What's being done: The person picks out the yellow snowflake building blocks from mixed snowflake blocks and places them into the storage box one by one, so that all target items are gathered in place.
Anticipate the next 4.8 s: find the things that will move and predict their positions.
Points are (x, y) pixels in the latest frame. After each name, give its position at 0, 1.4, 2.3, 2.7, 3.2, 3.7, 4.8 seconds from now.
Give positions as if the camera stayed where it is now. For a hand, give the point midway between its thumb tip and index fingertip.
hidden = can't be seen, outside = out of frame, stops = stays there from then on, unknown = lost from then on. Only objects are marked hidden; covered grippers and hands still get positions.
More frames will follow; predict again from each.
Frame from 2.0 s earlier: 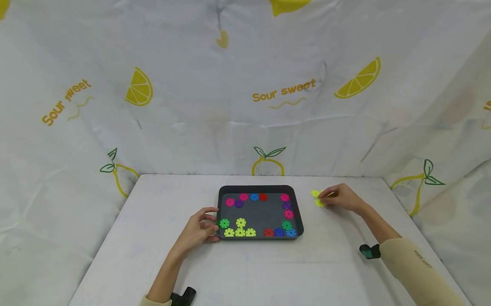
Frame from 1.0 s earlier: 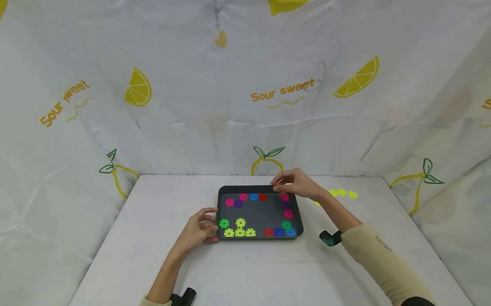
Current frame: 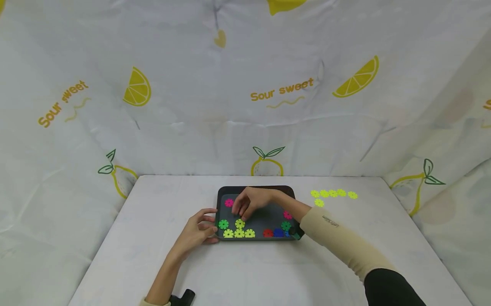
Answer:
yellow snowflake block: (240, 224) (238, 223) (236, 223) (236, 222) (238, 217) (240, 213) (242, 208)

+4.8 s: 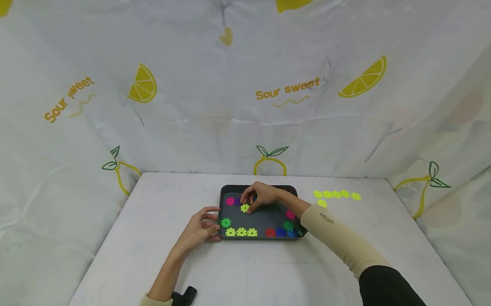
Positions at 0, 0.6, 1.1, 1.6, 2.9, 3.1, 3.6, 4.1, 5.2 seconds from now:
yellow snowflake block: (245, 207) (245, 208) (246, 207) (246, 198) (324, 190) (328, 196) (333, 203) stops
right hand: (250, 210) (249, 211) (250, 210) (251, 200) (329, 189) (333, 195) (338, 201) (332, 196) (257, 207)

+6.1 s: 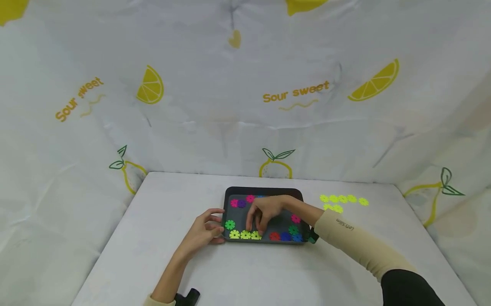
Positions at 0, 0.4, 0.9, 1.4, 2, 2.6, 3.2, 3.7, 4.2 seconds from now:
yellow snowflake block: (256, 235) (255, 235) (256, 230) (255, 213) (255, 213) (254, 214) (255, 213) (257, 213) (266, 196)
right hand: (260, 233) (257, 233) (256, 224) (258, 210) (260, 215) (259, 216) (260, 216) (262, 214) (272, 197)

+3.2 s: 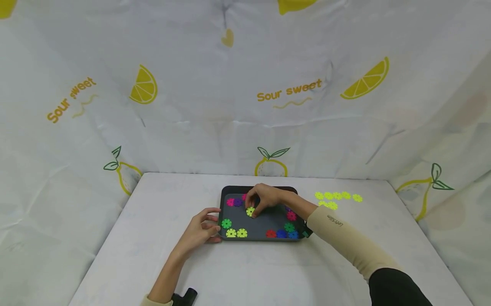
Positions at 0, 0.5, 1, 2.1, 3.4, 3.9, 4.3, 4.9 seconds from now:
yellow snowflake block: (251, 212) (253, 212) (261, 194) (336, 195) (343, 207) stops
right hand: (256, 214) (258, 212) (267, 195) (344, 194) (313, 191) (279, 190) (254, 198) (238, 227)

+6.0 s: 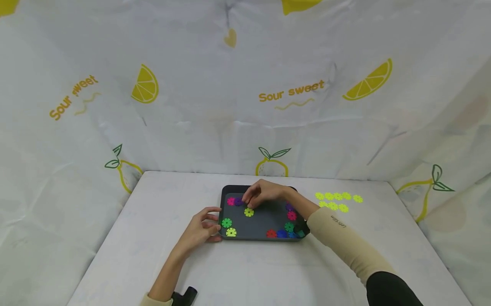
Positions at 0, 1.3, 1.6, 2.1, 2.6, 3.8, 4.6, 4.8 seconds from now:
yellow snowflake block: (249, 212) (249, 211) (250, 209) (254, 195) (285, 186) (356, 206) stops
right hand: (252, 206) (253, 215) (254, 214) (259, 198) (290, 188) (359, 207) (347, 200) (332, 195)

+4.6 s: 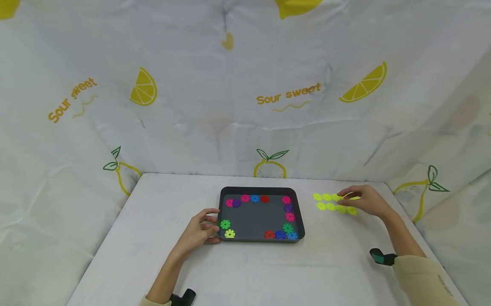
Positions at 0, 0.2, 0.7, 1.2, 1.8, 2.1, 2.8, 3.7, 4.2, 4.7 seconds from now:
yellow snowflake block: (229, 234) (229, 234) (229, 234) (229, 234) (229, 234) (230, 234) (242, 218) (242, 217) (243, 215) (246, 209)
right hand: (344, 201) (329, 196) (285, 194) (250, 202) (232, 228) (231, 231) (244, 214) (247, 219) (246, 219) (250, 212)

